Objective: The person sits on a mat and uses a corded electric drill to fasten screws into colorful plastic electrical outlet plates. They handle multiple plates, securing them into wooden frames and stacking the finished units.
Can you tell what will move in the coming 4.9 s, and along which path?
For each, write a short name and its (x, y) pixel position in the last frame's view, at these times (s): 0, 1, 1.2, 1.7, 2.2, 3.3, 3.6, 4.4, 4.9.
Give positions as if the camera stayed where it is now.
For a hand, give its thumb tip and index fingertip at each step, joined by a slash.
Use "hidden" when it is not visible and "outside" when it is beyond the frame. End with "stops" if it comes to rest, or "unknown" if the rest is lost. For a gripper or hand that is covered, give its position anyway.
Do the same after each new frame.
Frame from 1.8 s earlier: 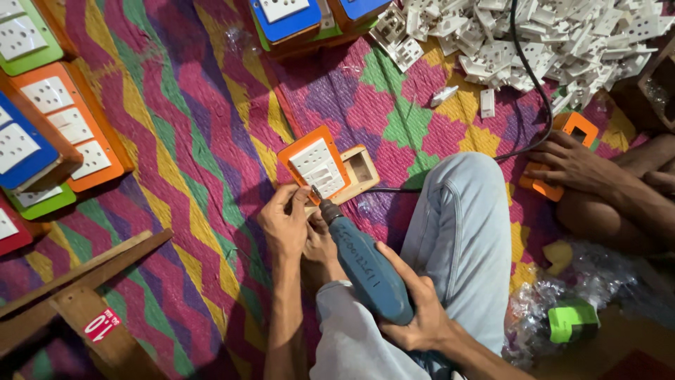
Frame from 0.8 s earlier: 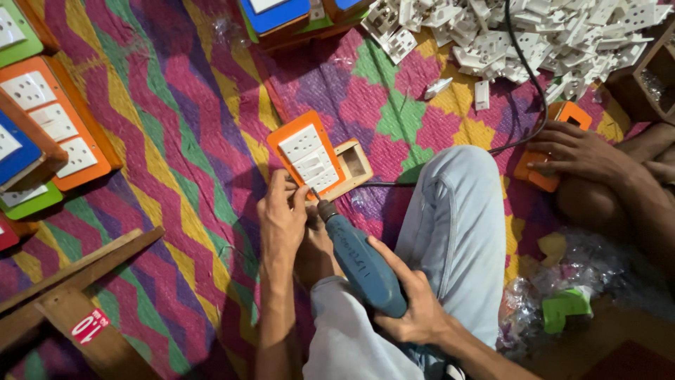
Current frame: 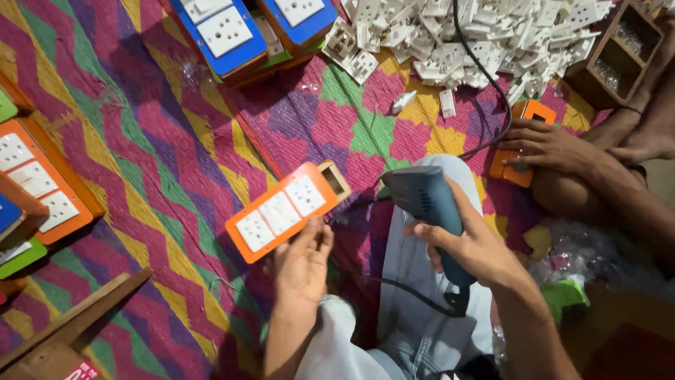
teal corded electric drill: (430, 211) (428, 175) (431, 180) (439, 172) hidden (441, 167) (435, 165) (439, 166) (446, 176)
orange outlet plate on wooden box: (282, 211) (182, 158) outside outside outside outside stops
blue outlet plate on wooden box: (11, 213) (11, 213) (11, 213) (11, 213) (11, 213) (11, 213) outside outside outside
left hand: (310, 223)/(300, 213) (265, 168)/(188, 91) outside outside outside (15, 133)/outside outside outside outside
right hand: (423, 231)/(428, 176) (434, 197)/(436, 152) (435, 201)/(440, 161) (448, 192)/(459, 154) unknown

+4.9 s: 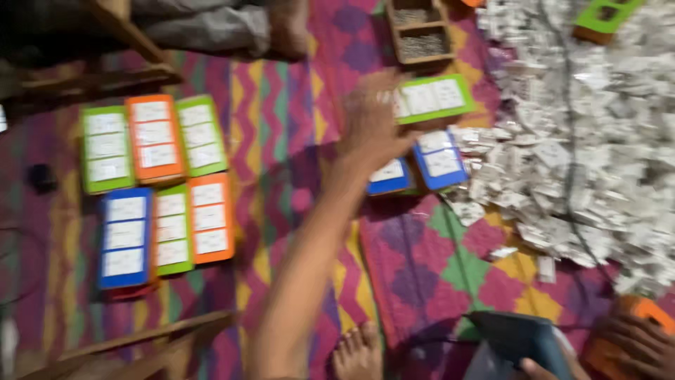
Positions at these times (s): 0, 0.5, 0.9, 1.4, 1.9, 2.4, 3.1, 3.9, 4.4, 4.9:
teal corded electric drill: (519, 342) (493, 330) (489, 319) (454, 333) (449, 336) (426, 344) (408, 353) (387, 359) (421, 355) (414, 350)
green outlet plate on wooden box: (420, 100) (404, 227) (360, 269) (368, 285) (366, 286) (366, 278) (366, 281) (371, 329) (372, 279) (370, 281)
left hand: (409, 133)/(389, 74) (395, 256)/(389, 199) (384, 286)/(371, 247) (389, 282)/(390, 253) (375, 281)/(379, 255) (363, 277)/(361, 261) (358, 292)/(351, 271) (363, 339)/(356, 311) (362, 281)/(358, 269) (358, 284)/(356, 274)
right hand: (513, 352)/(524, 312) (475, 322)/(481, 286) (493, 378)/(488, 326) outside/(466, 310) outside/(461, 313) outside/(437, 321) outside/(418, 325) (447, 370)/(455, 300) outside/(436, 332) outside/(425, 323)

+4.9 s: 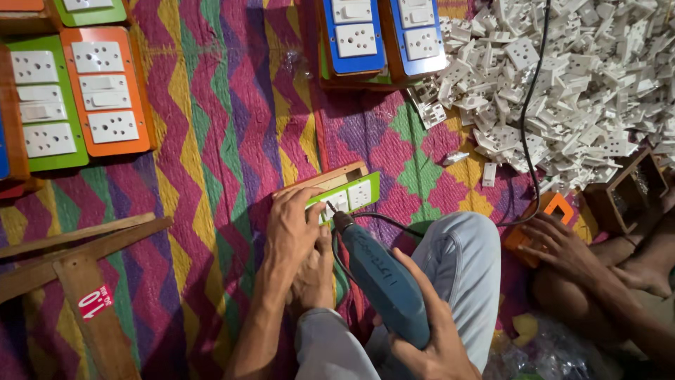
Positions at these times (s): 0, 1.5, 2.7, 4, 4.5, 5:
teal corded electric drill: (383, 280) (403, 290) (438, 281) (380, 289) stops
left hand: (320, 203)/(318, 191) (305, 193)/(300, 177) (314, 177)/(308, 162) (300, 189)/(295, 188) (297, 195)/(294, 191) (298, 196)/(298, 199)
right hand: (398, 338)/(398, 253) (413, 354)/(419, 265) (438, 346)/(423, 291) (371, 338)/(366, 326) (378, 351)/(372, 329) (379, 344)/(372, 325)

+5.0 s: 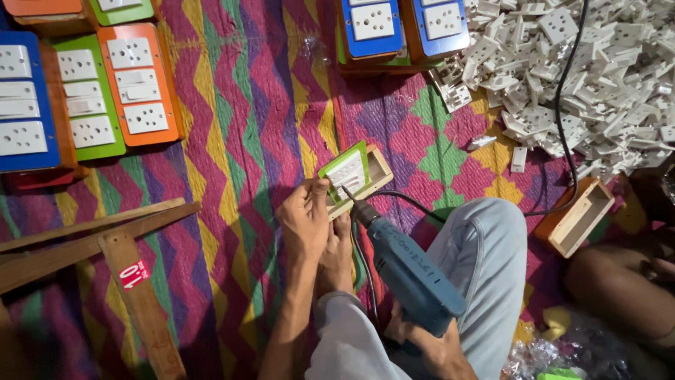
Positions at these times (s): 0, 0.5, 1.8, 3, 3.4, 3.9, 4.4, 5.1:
left hand: (325, 181)/(325, 184) (324, 181)/(323, 182) (333, 191)/(327, 186) (335, 189)/(329, 186) (336, 190)/(330, 190) (336, 191)/(330, 188) (340, 195)/(333, 191) (342, 194)/(335, 192)
right hand: (405, 328)/(398, 309) (405, 329)/(398, 311) (400, 331)/(396, 315) (406, 324)/(399, 309) (402, 321)/(398, 309) (402, 318)/(397, 307) (413, 317)/(399, 299) (408, 313)/(399, 304)

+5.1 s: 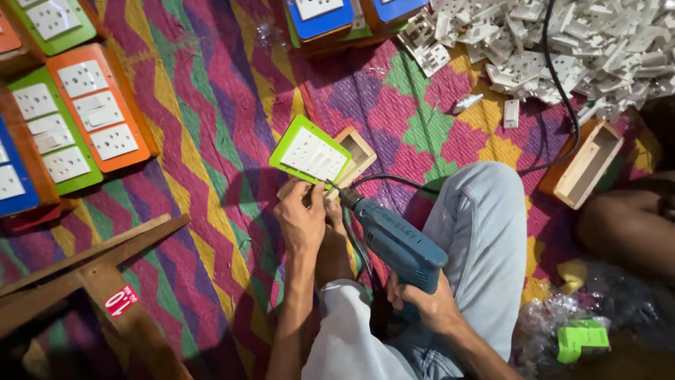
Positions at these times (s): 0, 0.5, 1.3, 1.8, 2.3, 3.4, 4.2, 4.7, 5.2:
teal corded electric drill: (400, 242) (466, 218) (489, 183) (489, 188) (480, 193) (501, 197) (469, 224) (434, 224) (434, 230)
green outlet plate on wooden box: (314, 156) (260, 182) (334, 162) (344, 168) (103, 97) (42, 113) stops
blue outlet plate on wooden box: (319, 13) (319, 13) (319, 13) (319, 13) (319, 13) outside (339, 171) (336, 173) (334, 176)
left hand: (321, 185)/(315, 183) (275, 196)/(274, 188) (337, 198)/(331, 185) (361, 187)/(331, 137) (157, 99)/(75, 79) outside (345, 176)/(345, 140) (362, 177)/(362, 130) (357, 177)/(351, 139)
right hand: (404, 293)/(395, 285) (458, 250)/(448, 246) (486, 201)/(494, 207) (489, 210)/(497, 218) (483, 220)/(487, 224) (495, 229)/(500, 225) (461, 277)/(462, 229) (438, 280)/(447, 203) (443, 288)/(446, 217)

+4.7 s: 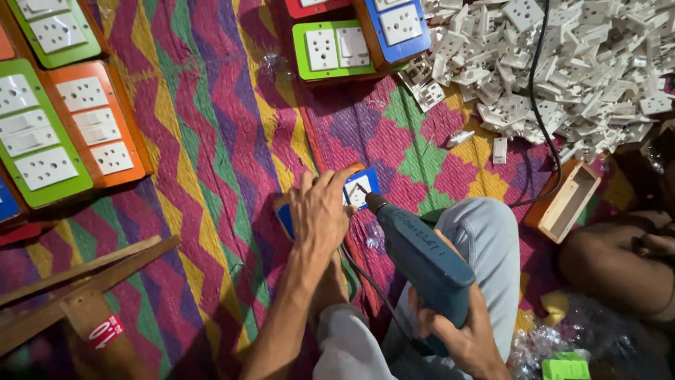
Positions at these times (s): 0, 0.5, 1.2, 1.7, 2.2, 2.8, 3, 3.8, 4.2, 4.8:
teal corded electric drill: (425, 259) (425, 264) (403, 278) (398, 286) (384, 287) (359, 302) (358, 298) (406, 296) (394, 285) (404, 279)
blue outlet plate on wooden box: (328, 202) (325, 206) (330, 202) (327, 209) (327, 207) (321, 209) (320, 206) (312, 201) (311, 199) (319, 197)
left hand: (354, 208)/(356, 163) (349, 208)/(345, 171) (323, 201)/(321, 184) (323, 223)/(313, 200) (311, 219)/(306, 198) (297, 233)/(283, 217) (299, 231)/(283, 219) (299, 196)/(294, 174) (294, 203)/(287, 196) (301, 199)/(297, 195)
right hand: (429, 315)/(437, 238) (434, 323)/(436, 251) (416, 336)/(417, 254) (415, 344)/(410, 259) (405, 347)/(398, 263) (382, 356)/(369, 270) (382, 358)/(374, 272) (421, 350)/(421, 268) (413, 344)/(408, 256) (409, 337)/(415, 255)

